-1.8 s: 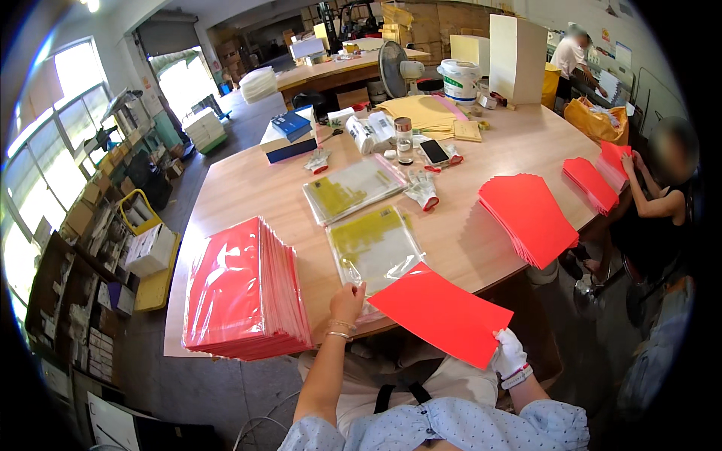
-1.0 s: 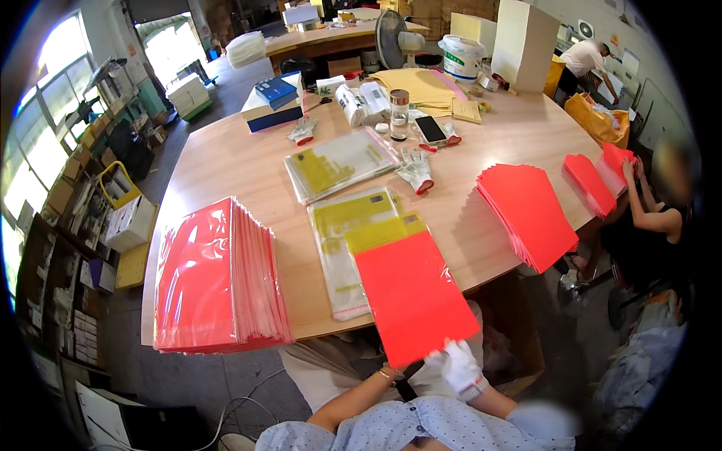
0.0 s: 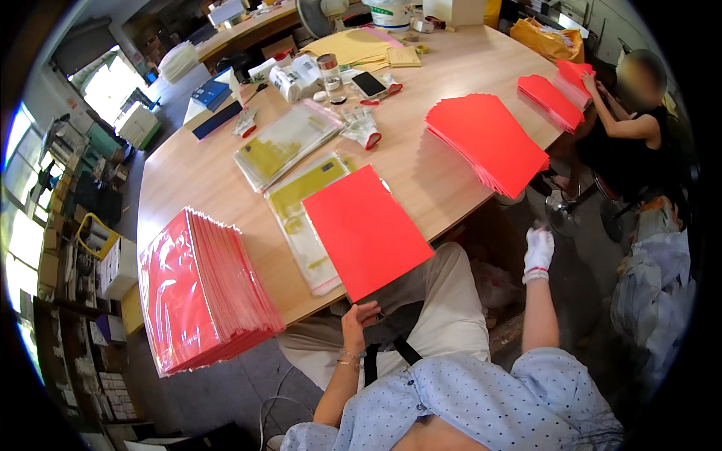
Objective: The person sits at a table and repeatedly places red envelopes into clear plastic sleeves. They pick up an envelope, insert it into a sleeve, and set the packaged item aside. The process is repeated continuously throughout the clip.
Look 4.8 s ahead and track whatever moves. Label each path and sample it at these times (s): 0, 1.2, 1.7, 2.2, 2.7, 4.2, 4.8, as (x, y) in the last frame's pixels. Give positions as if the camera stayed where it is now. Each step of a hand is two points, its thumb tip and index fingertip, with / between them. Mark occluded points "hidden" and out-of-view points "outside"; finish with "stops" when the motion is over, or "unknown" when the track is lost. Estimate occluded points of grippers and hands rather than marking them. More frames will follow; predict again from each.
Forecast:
red envelope: (367, 231) (362, 240) (163, 296) (173, 294) stops
clear plastic sleeve: (367, 231) (362, 240) (163, 296) (173, 294) stops
red envelope: (493, 140) (493, 140) (493, 140) (493, 140) (491, 135) (409, 269) (371, 232)
clear plastic sleeve: hidden (308, 222) (308, 222) (308, 222) (308, 222) (310, 213) (365, 228)
left hand: (352, 306)/(368, 305) (340, 296)/(334, 289) (148, 357)/(145, 344) (171, 386)/(154, 376) (324, 281)/(320, 264) (321, 262)/(317, 251) (408, 294)/(407, 286)
right hand: (526, 238)/(527, 242) (421, 269)/(414, 258) (206, 319)/(206, 318) (452, 229)/(454, 224) (514, 192)/(515, 182) (471, 291)/(462, 282) (421, 273)/(414, 276)

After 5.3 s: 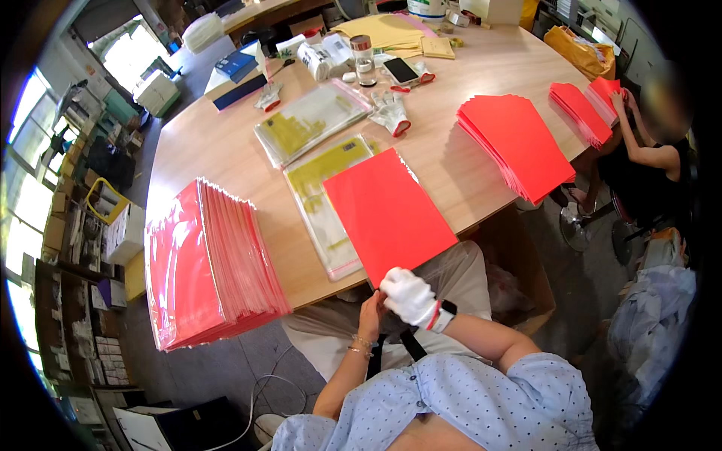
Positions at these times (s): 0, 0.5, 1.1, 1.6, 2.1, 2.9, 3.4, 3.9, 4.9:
red envelope: (389, 215) (385, 219) (388, 218) (368, 234) (178, 267) stops
clear plastic sleeve: (389, 215) (384, 219) (386, 219) (368, 234) (178, 267) stops
red envelope: (520, 143) (520, 143) (520, 143) (520, 143) (520, 143) (526, 145) (536, 143) (435, 268) (389, 223)
clear plastic sleeve: hidden hidden hidden hidden (353, 203) (353, 203) (353, 203) (346, 197) (391, 219)
left hand: (376, 292)/(388, 288) (367, 296)/(369, 290) (361, 280)/(356, 287) (344, 289)/(336, 280) (153, 327)/(149, 315) (284, 316)/(274, 296) (344, 243)/(342, 240) (328, 233)/(325, 227) (422, 292)/(423, 284)
right hand: (391, 295)/(392, 291) (528, 280)/(526, 282) (446, 248)/(452, 248) (427, 272)/(419, 256) (214, 294)/(212, 291) (551, 201)/(546, 201) (563, 170)/(562, 172) (488, 291)/(476, 281) (429, 272)/(420, 274)

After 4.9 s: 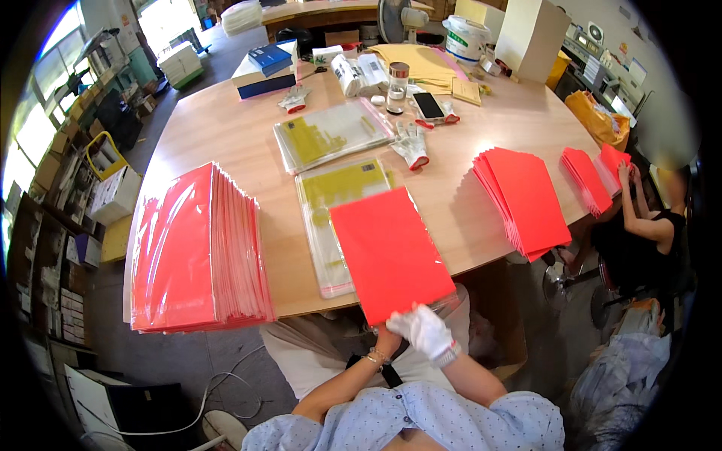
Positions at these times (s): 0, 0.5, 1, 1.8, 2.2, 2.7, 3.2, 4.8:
red envelope: (390, 253) (385, 246) (380, 248) (385, 251) (316, 249) (174, 245) (170, 250) (170, 250)
clear plastic sleeve: (388, 248) (385, 245) (380, 248) (384, 251) (316, 249) (174, 245) (170, 250) (170, 250)
red envelope: (530, 198) (530, 198) (530, 198) (530, 198) (530, 198) (530, 198) (534, 200) (419, 294)
clear plastic sleeve: hidden hidden hidden hidden (405, 233) (405, 233) (405, 233) (351, 210)
left hand: (403, 324)/(406, 317) (360, 318)/(373, 317) (352, 318)/(360, 317) (340, 303)/(338, 308) (274, 315)/(268, 299) (129, 301)/(128, 287) (225, 365)/(220, 346) (335, 252)/(335, 249)
right hand: (418, 307)/(408, 308) (377, 325)/(378, 319) (508, 323)/(507, 323) (440, 283)/(442, 282) (380, 304)/(368, 287) (231, 293)/(220, 285) (523, 255)/(529, 238) (469, 334)/(463, 328)

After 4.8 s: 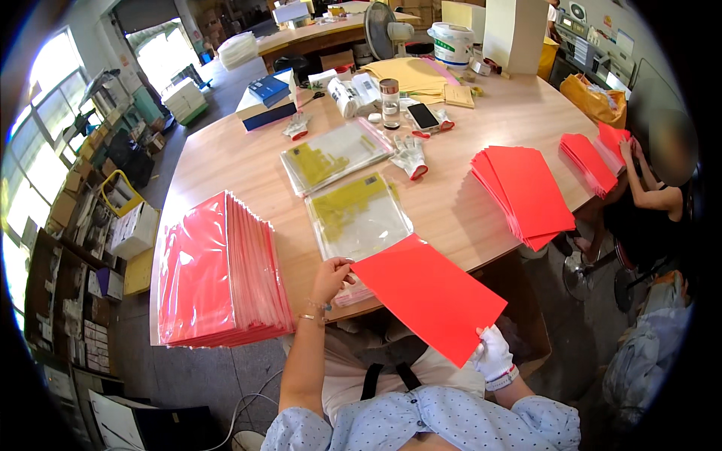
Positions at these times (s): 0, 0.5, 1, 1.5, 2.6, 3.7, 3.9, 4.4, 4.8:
red envelope: (430, 295) (422, 298) (388, 256) (384, 254) (385, 263) (196, 264) stops
clear plastic sleeve: (359, 223) (370, 240) (388, 255) (384, 254) (388, 262) (196, 264) stops
red envelope: (530, 189) (530, 189) (530, 189) (530, 189) (530, 189) (530, 189) (530, 189) (538, 186) (534, 233)
left hand: (349, 264)/(349, 261) (418, 318)/(417, 306) (382, 322)/(387, 317) (367, 326)/(380, 325) (355, 326)/(353, 331) (158, 319)/(153, 307) (152, 352)/(147, 345) (358, 316)/(360, 308) (376, 278)/(365, 277)
right hand: (482, 329)/(476, 323) (464, 335)/(459, 330) (420, 316)/(416, 318) (380, 328)/(380, 324) (442, 295)/(447, 295) (260, 295)/(249, 290) (405, 273)/(400, 267) (535, 227)/(538, 225) (561, 271)/(552, 271)

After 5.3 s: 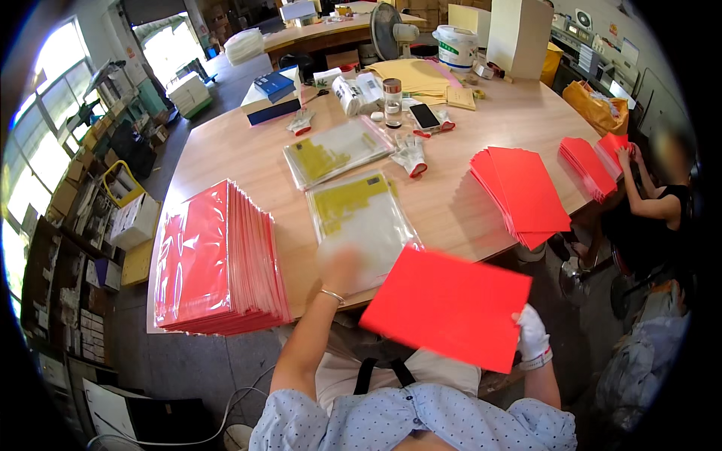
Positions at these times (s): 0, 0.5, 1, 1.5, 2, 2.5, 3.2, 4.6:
red envelope: (449, 307) (426, 290) (422, 281) (394, 250) (388, 250) (387, 257) (383, 259) (195, 256)
clear plastic sleeve: (361, 228) (354, 216) (356, 219) (393, 249) (389, 249) (388, 255) (385, 257) (195, 256)
left hand: (372, 267)/(360, 261) (355, 265)/(354, 262) (390, 270)/(381, 254) (419, 316)/(417, 307) (369, 317)/(381, 315) (354, 330)/(355, 325) (342, 310)/(343, 319) (257, 347)/(258, 336)
right hand: (517, 308)/(509, 297) (484, 325)/(475, 317) (477, 318)/(469, 315) (436, 296)/(426, 297) (382, 322)/(383, 318) (507, 318)/(505, 315) (436, 287)/(440, 285) (453, 257)/(452, 249)

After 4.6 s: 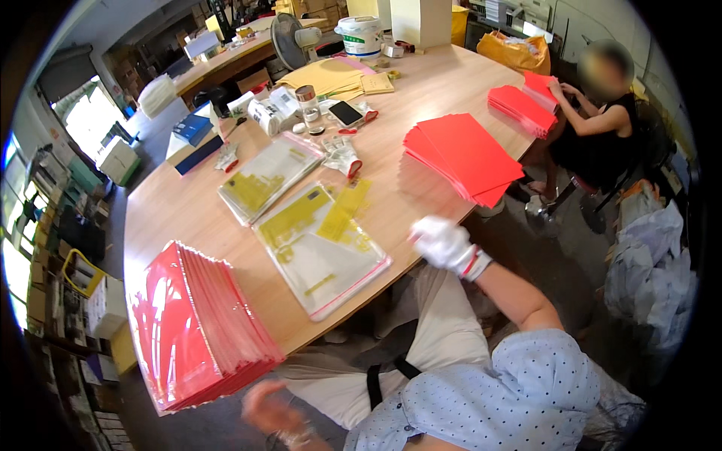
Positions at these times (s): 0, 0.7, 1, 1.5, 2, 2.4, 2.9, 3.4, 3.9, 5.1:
red envelope: (470, 153) (487, 183) (485, 192) (424, 319) (418, 291) (409, 299) (353, 255) (354, 257) (353, 259) (186, 300)
clear plastic sleeve: (323, 246) (327, 240) (327, 240) (331, 238) (316, 238) (324, 244) (352, 255) (354, 257) (353, 259) (186, 300)
left hand: (260, 398)/(256, 386) (335, 266)/(322, 251) (347, 284)/(348, 276) (339, 267)/(338, 264) (334, 282)/(335, 279) (393, 301)/(390, 291) (396, 312)/(392, 302) (351, 331)/(363, 324) (343, 335)/(338, 331) (166, 390)/(163, 378)
right hand: (416, 245)/(413, 236) (491, 234)/(494, 230) (522, 213)/(512, 219) (487, 299)/(473, 290) (479, 301)/(473, 300) (475, 312)/(469, 315) (406, 283)/(401, 289) (368, 334)/(368, 332) (473, 283)/(470, 276) (282, 330)/(263, 315)

